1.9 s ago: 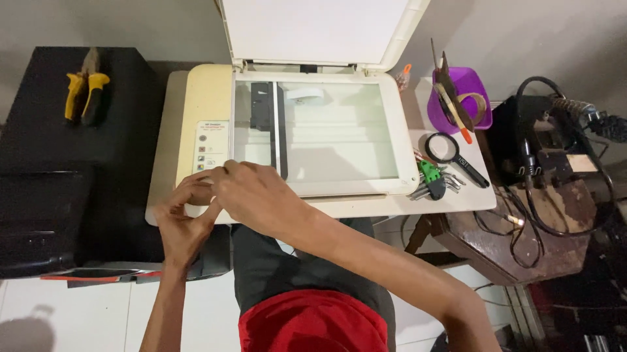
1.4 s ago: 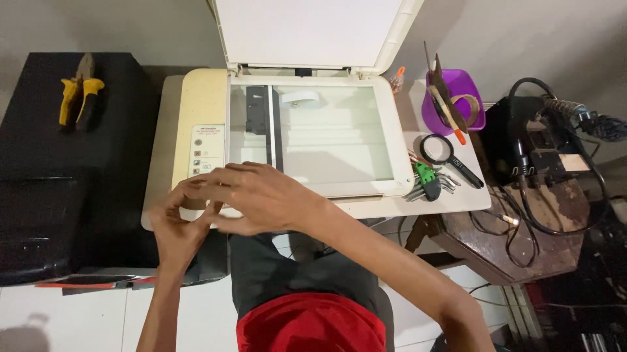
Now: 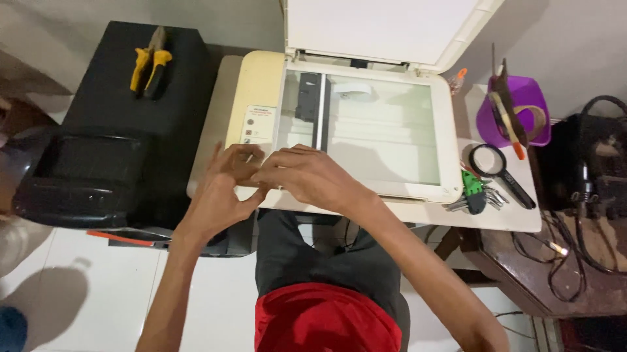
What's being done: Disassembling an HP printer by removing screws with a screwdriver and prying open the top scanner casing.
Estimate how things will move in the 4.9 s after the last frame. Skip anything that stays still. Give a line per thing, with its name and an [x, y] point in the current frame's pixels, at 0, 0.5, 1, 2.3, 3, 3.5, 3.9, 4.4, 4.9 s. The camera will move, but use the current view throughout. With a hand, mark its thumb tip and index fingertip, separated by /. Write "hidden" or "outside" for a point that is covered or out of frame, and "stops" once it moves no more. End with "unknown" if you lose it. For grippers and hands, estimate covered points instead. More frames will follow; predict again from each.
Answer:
small metal L-shaped key wrench: hidden hidden hidden hidden [473, 169] [466, 176] [467, 178] stops
left hand: [272, 184]/[269, 182] [279, 178]/[278, 174] [453, 268]/[452, 268] [506, 221]/[510, 210] [466, 185]/[470, 182] [463, 185]/[464, 178] stops
right hand: [276, 176]/[255, 181] [318, 158]/[305, 151] [514, 214]/[513, 200] [531, 221]/[517, 211] [476, 171]/[476, 163] [469, 174]/[477, 171] [471, 178]/[477, 176] [475, 184]/[476, 176] [483, 182]/[476, 178]

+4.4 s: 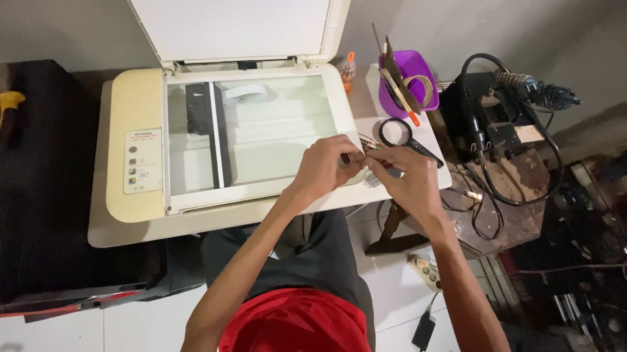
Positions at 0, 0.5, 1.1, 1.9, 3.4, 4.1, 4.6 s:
right hand: [370, 161]/[368, 153] [375, 158]/[368, 155] [376, 159]/[368, 159] [369, 159]/[378, 160] [371, 161]/[363, 161] [372, 168]/[364, 166] [369, 165]/[374, 175]

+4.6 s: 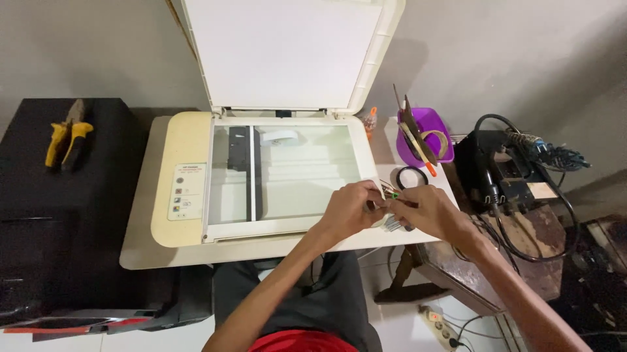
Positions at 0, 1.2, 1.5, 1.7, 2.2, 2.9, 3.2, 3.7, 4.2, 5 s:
right hand: [390, 209]/[394, 219] [393, 213]/[402, 223] [390, 209]/[397, 220] [399, 215]/[398, 215] [385, 202]/[392, 208] [388, 196]/[401, 203] [394, 206]/[393, 205] [384, 201]/[390, 203] [398, 207]/[395, 203] [398, 210]/[397, 206]

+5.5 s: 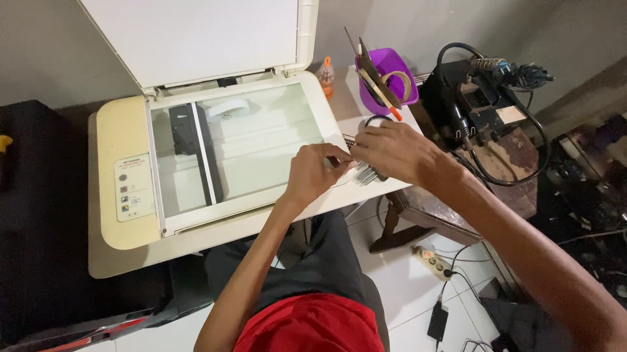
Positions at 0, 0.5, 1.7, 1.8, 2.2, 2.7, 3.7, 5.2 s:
small metal L-shaped key wrench: [352, 157] [353, 157] [353, 157] [354, 157] [361, 146] [347, 156] hidden [298, 72]
left hand: [347, 167]/[353, 161] [349, 165]/[354, 159] [346, 171]/[353, 164] [346, 170]/[353, 164] [349, 165]/[352, 160] [344, 149]/[341, 151] [346, 156]/[346, 153] [290, 76]/[295, 69]
right hand: [362, 158]/[364, 156] [357, 160]/[358, 160] [363, 157]/[353, 155] [363, 156]/[353, 154] [374, 143]/[366, 136] [346, 161]/[348, 155] [402, 133]/[396, 131] [296, 61]/[296, 57]

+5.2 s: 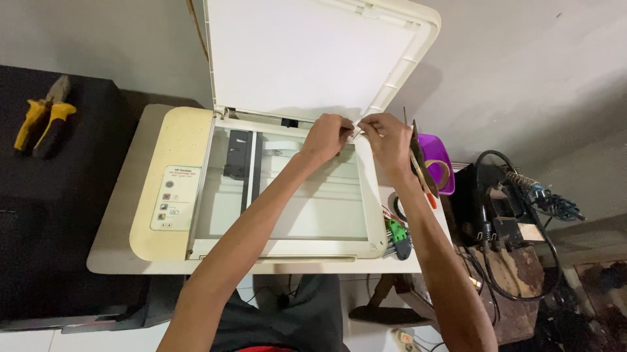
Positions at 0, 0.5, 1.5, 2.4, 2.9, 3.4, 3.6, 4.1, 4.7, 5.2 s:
left hand: [347, 133]/[353, 129] [351, 131]/[358, 129] [355, 136]/[358, 136] [355, 138]/[355, 137] [354, 135]/[355, 133] [353, 138]/[355, 135] [352, 137]/[354, 134] [353, 135]/[354, 133] [354, 133]/[357, 129] [360, 132]/[358, 133]
right hand: [360, 124]/[362, 121] [359, 124]/[360, 122] [362, 128]/[356, 124] [357, 133]/[359, 135] [370, 127]/[371, 130] [361, 125]/[364, 127] [367, 130]/[361, 129] [352, 123]/[364, 130] [379, 137]/[365, 129] [358, 124]/[368, 134]

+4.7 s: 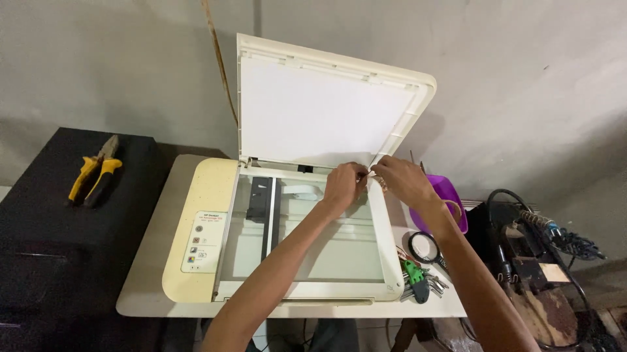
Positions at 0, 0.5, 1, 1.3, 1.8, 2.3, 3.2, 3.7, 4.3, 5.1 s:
left hand: [366, 178]/[369, 174] [372, 177]/[370, 177] [367, 180]/[367, 178] [367, 180]/[366, 179] [367, 181]/[368, 180] [372, 178]/[370, 180] [366, 174]/[371, 174] [363, 180]/[368, 178] [366, 179]/[374, 176] [354, 179]/[356, 180]
right hand: [389, 180]/[376, 173] [369, 169]/[379, 178] [375, 174]/[374, 174] [365, 165]/[376, 171] [384, 175]/[379, 172] [370, 172]/[371, 170] [376, 171]/[371, 169] [369, 170]/[368, 170] [375, 170]/[373, 171] [378, 172]/[378, 170]

